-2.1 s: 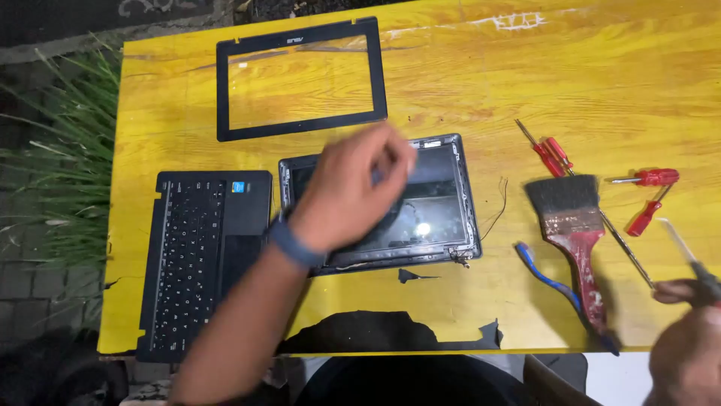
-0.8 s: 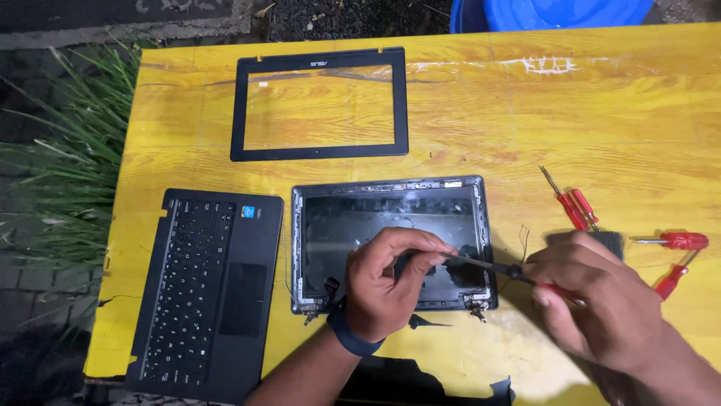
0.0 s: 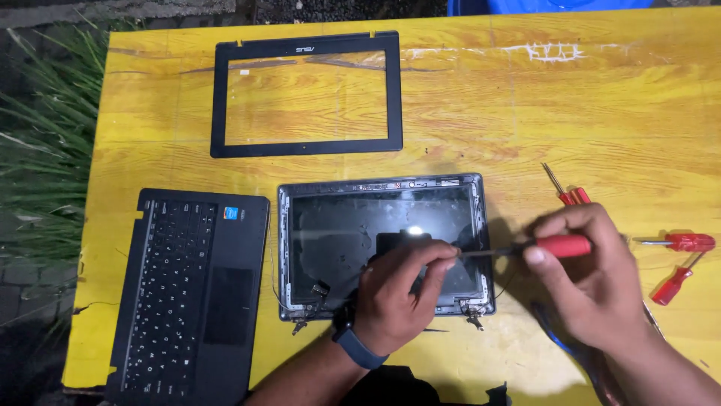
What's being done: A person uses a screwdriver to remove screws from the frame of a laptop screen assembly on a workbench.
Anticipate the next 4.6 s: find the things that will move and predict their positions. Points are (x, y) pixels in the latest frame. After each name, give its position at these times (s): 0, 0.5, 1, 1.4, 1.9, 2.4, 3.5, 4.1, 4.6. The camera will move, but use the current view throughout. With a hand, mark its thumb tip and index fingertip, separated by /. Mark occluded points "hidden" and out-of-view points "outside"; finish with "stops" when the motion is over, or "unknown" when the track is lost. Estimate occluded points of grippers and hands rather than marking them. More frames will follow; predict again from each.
short screwdriver with red and black handle: (534, 246) (516, 229) (539, 177) (523, 168) (514, 175) hidden (481, 184) (482, 181) (489, 180)
left hand: (445, 262)/(451, 253) (452, 261)/(450, 230) (453, 279)/(452, 253) (449, 280)/(448, 246) (448, 278)/(446, 244) (457, 296)/(452, 257) stops
right hand: (529, 251)/(543, 233) (526, 226)/(532, 213) (526, 180)/(546, 159) (508, 177)/(526, 153) (488, 189)/(501, 171) (508, 184)/(503, 186) (479, 172)/(511, 162) (487, 170)/(511, 165) (486, 202)/(481, 172)

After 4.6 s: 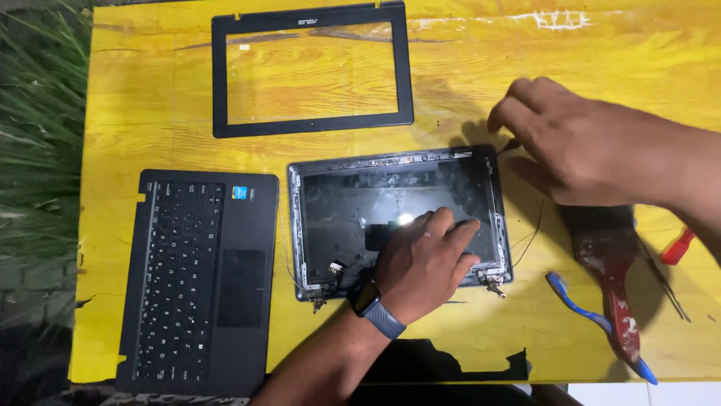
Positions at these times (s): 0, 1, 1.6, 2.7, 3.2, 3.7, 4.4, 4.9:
short screwdriver with red and black handle: (513, 144) (505, 147) (604, 148) (573, 229) (574, 235) (575, 230) (570, 227) (564, 242)
left hand: (475, 262)/(473, 224) (474, 262)/(474, 224) (469, 199)/(470, 169) (496, 233)/(496, 232) (494, 226)/(495, 226) (494, 228)/(495, 226) (492, 227)/(493, 228) (486, 227)/(490, 229)
right hand: (510, 167)/(504, 137) (554, 160)/(522, 146) (624, 148)/(627, 145) (581, 240)/(587, 233) (586, 247)/(589, 239) (585, 239)/(591, 226) (581, 231)/(580, 219) (572, 254)/(582, 238)

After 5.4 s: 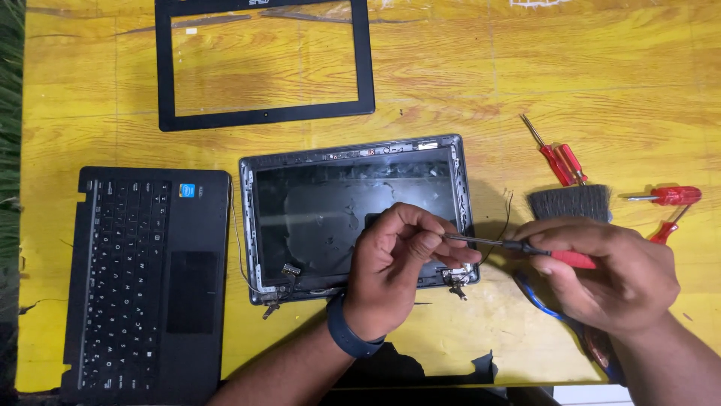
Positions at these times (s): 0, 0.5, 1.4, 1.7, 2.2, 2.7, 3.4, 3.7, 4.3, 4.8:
short screwdriver with red and black handle: (525, 248) (524, 249) (524, 240) (524, 241) (526, 256) (531, 259) (540, 258) (593, 222) (607, 139) (606, 154)
left hand: (437, 234)/(439, 235) (438, 233)/(440, 234) (427, 234)/(436, 233) (428, 235)/(435, 233) (436, 233)/(440, 232) (437, 241)/(441, 236) (436, 237)/(441, 234) (436, 238)/(439, 239) (429, 230)/(431, 227) (425, 231)/(422, 218)
right hand: (539, 260)/(553, 249) (537, 260)/(552, 254) (538, 247)/(532, 228) (544, 241)/(526, 233) (524, 272)/(545, 255) (528, 281)/(545, 261) (544, 267)/(544, 247) (605, 233)/(608, 207) (605, 156)/(618, 148) (682, 215)/(696, 209)

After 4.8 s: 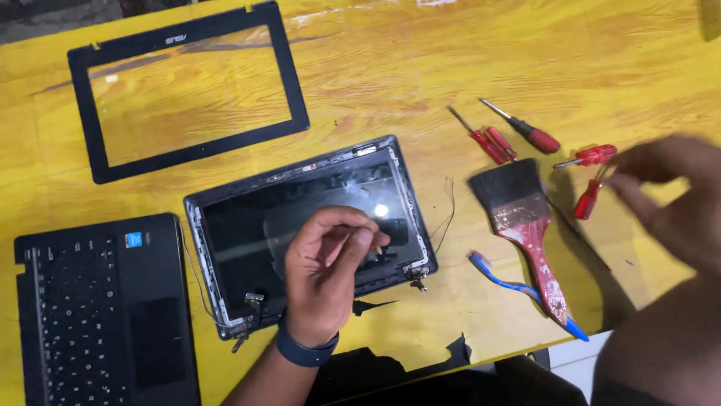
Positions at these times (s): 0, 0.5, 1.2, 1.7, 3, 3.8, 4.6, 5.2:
long screwdriver with translucent red handle: (502, 143) (502, 143) (600, 218) (576, 273) (575, 265) (567, 248) (569, 208) (557, 221)
left hand: (369, 236)/(364, 225) (372, 239)/(373, 228) (395, 258)/(398, 247) (412, 277)/(411, 268) (418, 270)/(416, 268) (403, 254)/(410, 252) (383, 243)/(394, 237) (382, 242)/(393, 239)
right hand: (606, 175)/(616, 168) (588, 255)/(589, 234) (525, 263)/(527, 249) (504, 287)/(505, 271) (511, 275)/(504, 247) (496, 255)/(506, 249) (502, 221)/(507, 222) (457, 235)/(462, 247)

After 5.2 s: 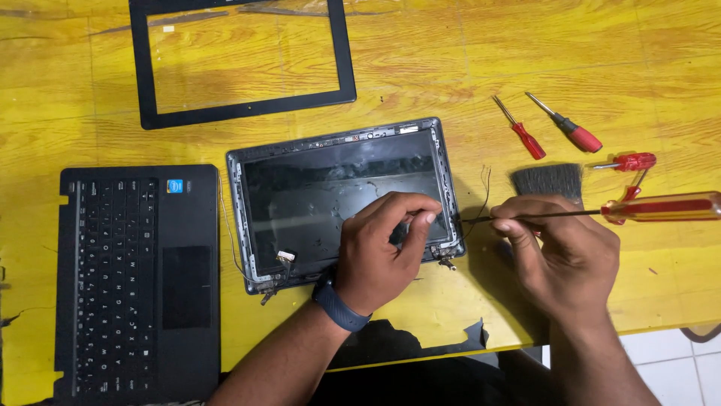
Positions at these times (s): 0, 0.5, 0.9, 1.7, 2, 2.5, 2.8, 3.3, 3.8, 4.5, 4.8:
long screwdriver with translucent red handle: (597, 212) (586, 209) (570, 221) (537, 197) (540, 197) (534, 207) (540, 205) (539, 190) (536, 194) (542, 197) (548, 202)
left hand: (427, 211)/(436, 210) (427, 213)/(440, 212) (470, 228)/(479, 212) (478, 220)/(482, 207) (483, 217)/(487, 212) (496, 225)/(494, 198) (460, 200)/(490, 204) (478, 206)/(496, 200) (487, 206)/(494, 206) (461, 204)/(492, 210) (485, 208)/(498, 199)
right hand: (499, 213)/(502, 226) (491, 212)/(496, 221) (474, 222)/(493, 224) (495, 226)/(496, 215) (483, 224)/(515, 205) (488, 220)/(502, 209) (496, 213)/(496, 209) (505, 211)/(503, 204) (496, 209)/(503, 202) (487, 215)/(511, 203) (490, 223)/(506, 215)

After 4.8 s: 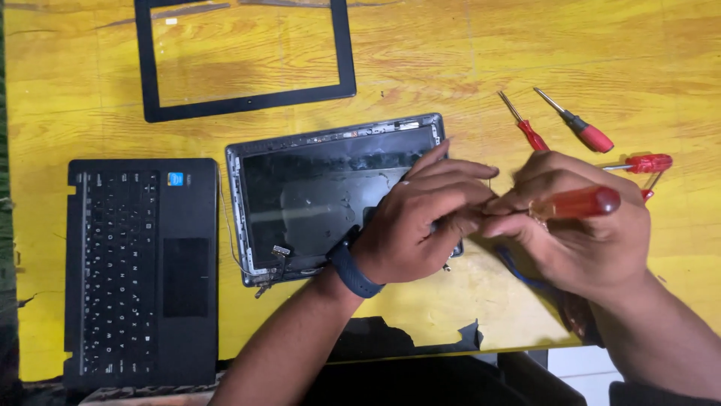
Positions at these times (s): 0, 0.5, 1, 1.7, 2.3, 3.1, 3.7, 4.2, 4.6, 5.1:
long screwdriver with translucent red handle: (541, 209) (545, 213) (635, 179) (634, 80) (650, 75) (506, 256) (469, 288) (429, 293) (367, 190) (107, 111)
tiny dark screw: (381, 92) (381, 92) (381, 92) hidden hidden (334, 275) (317, 290) (311, 294) hidden hidden
left hand: (478, 212)/(493, 203) (465, 207)/(490, 213) (407, 151)/(430, 128) (388, 96)/(373, 85) (391, 89)/(390, 97) (330, 283)/(314, 282) (307, 291)/(301, 285) (302, 298)/(300, 292) (243, 277)/(266, 268) (203, 166)/(224, 172)
right hand: (480, 228)/(498, 220) (502, 219)/(492, 216) (564, 192)/(562, 193) (615, 73)/(632, 71) (622, 70)/(629, 73) (541, 257)/(548, 248) (498, 286)/(503, 284) (471, 293)/(469, 292) (304, 234)/(303, 228) (95, 105)/(111, 113)

